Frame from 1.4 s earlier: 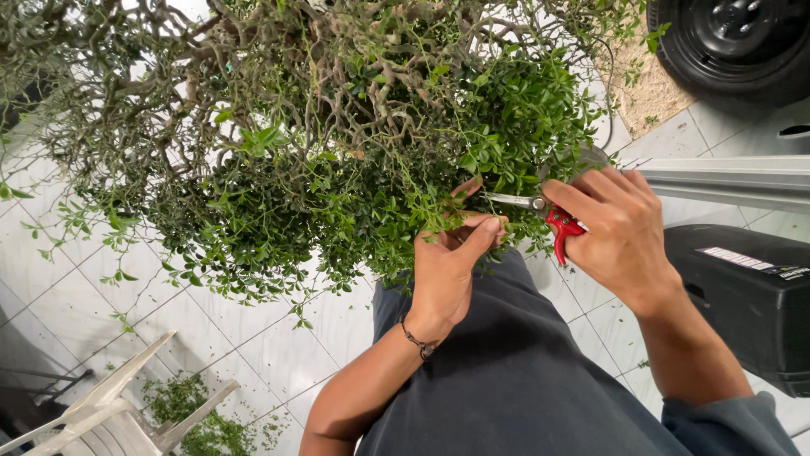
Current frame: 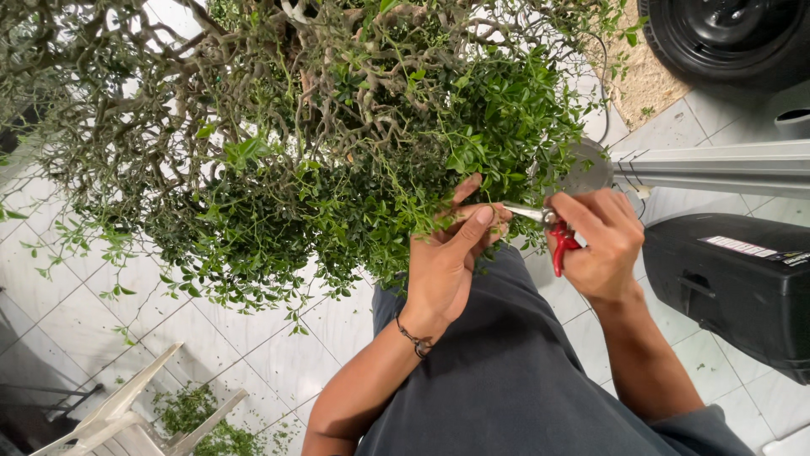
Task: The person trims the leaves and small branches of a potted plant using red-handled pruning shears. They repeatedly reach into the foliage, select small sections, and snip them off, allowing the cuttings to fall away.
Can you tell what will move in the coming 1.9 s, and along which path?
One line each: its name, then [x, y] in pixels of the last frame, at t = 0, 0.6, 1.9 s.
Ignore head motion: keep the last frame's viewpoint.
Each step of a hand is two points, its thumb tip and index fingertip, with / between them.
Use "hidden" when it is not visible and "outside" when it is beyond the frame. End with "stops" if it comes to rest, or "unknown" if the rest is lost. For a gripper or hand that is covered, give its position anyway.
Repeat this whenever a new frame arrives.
red-handled pruning shears: [551, 223] [537, 232] [494, 219]
left hand: [482, 217]/[476, 184] [479, 211]/[485, 200] [432, 211]/[456, 195]
right hand: [561, 211]/[550, 206] [542, 239]/[531, 226] [502, 237]/[507, 204]

